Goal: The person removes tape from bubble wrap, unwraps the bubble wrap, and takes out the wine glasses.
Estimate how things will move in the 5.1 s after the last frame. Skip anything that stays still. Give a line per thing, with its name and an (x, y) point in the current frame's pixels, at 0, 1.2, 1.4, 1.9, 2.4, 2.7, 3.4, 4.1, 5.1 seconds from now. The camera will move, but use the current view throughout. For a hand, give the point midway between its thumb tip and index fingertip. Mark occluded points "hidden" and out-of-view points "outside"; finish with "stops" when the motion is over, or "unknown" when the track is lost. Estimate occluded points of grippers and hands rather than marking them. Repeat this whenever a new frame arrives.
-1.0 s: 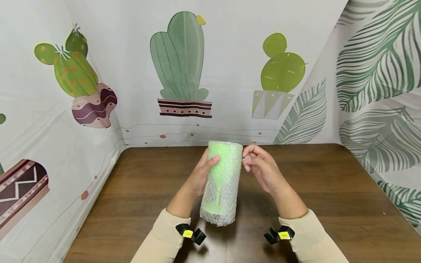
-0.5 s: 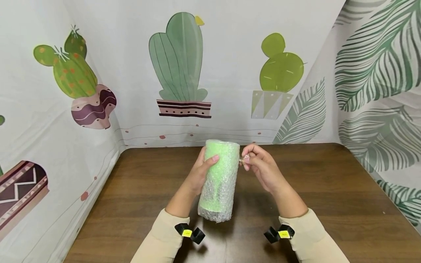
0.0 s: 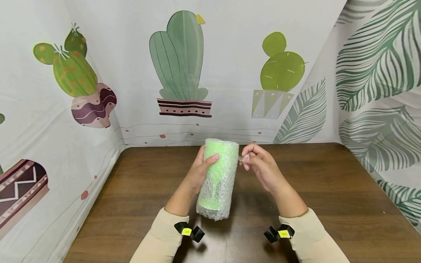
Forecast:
green wine glass in bubble wrap: (218, 179) (216, 178) (217, 178) (216, 178) (216, 177) (216, 177) (214, 177) (210, 170) (210, 170)
strip of clear tape: (242, 159) (240, 158) (240, 158) (240, 158) (240, 158) (240, 158) (239, 158) (235, 154) (231, 157)
left hand: (218, 150) (218, 150) (218, 150) (218, 150) (218, 150) (218, 149) (218, 149) (209, 144) (208, 143)
right hand: (246, 159) (248, 158) (248, 158) (249, 158) (249, 159) (249, 159) (249, 159) (244, 154) (238, 160)

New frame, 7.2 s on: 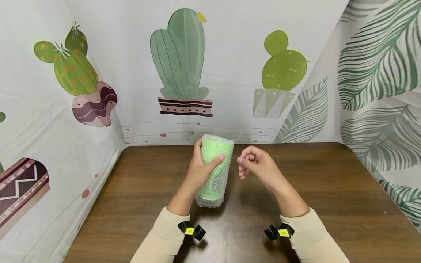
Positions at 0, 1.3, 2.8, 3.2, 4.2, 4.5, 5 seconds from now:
green wine glass in bubble wrap: (214, 171) (219, 175) (226, 174) (225, 174) (219, 174) stops
strip of clear tape: (237, 159) (237, 157) (241, 151) (240, 151) stops
right hand: (241, 161) (238, 163) (242, 151) stops

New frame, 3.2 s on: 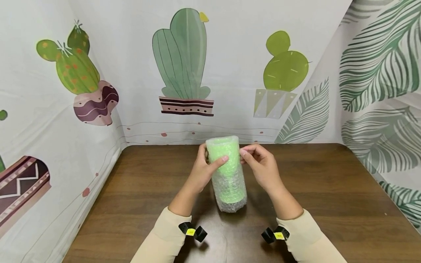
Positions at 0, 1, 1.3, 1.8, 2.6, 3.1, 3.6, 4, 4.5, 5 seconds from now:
green wine glass in bubble wrap: (226, 174) (220, 174) (219, 174) (218, 174) (215, 173) stops
left hand: (222, 150) (219, 149) (219, 148) (219, 148) (216, 147) (216, 147) (215, 148) (213, 146) stops

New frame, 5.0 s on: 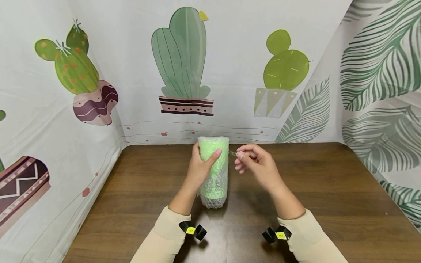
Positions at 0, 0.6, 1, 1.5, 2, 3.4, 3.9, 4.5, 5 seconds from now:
left hand: (213, 145) (214, 145) (217, 146) (218, 148) (219, 148) (221, 151) (220, 149) stops

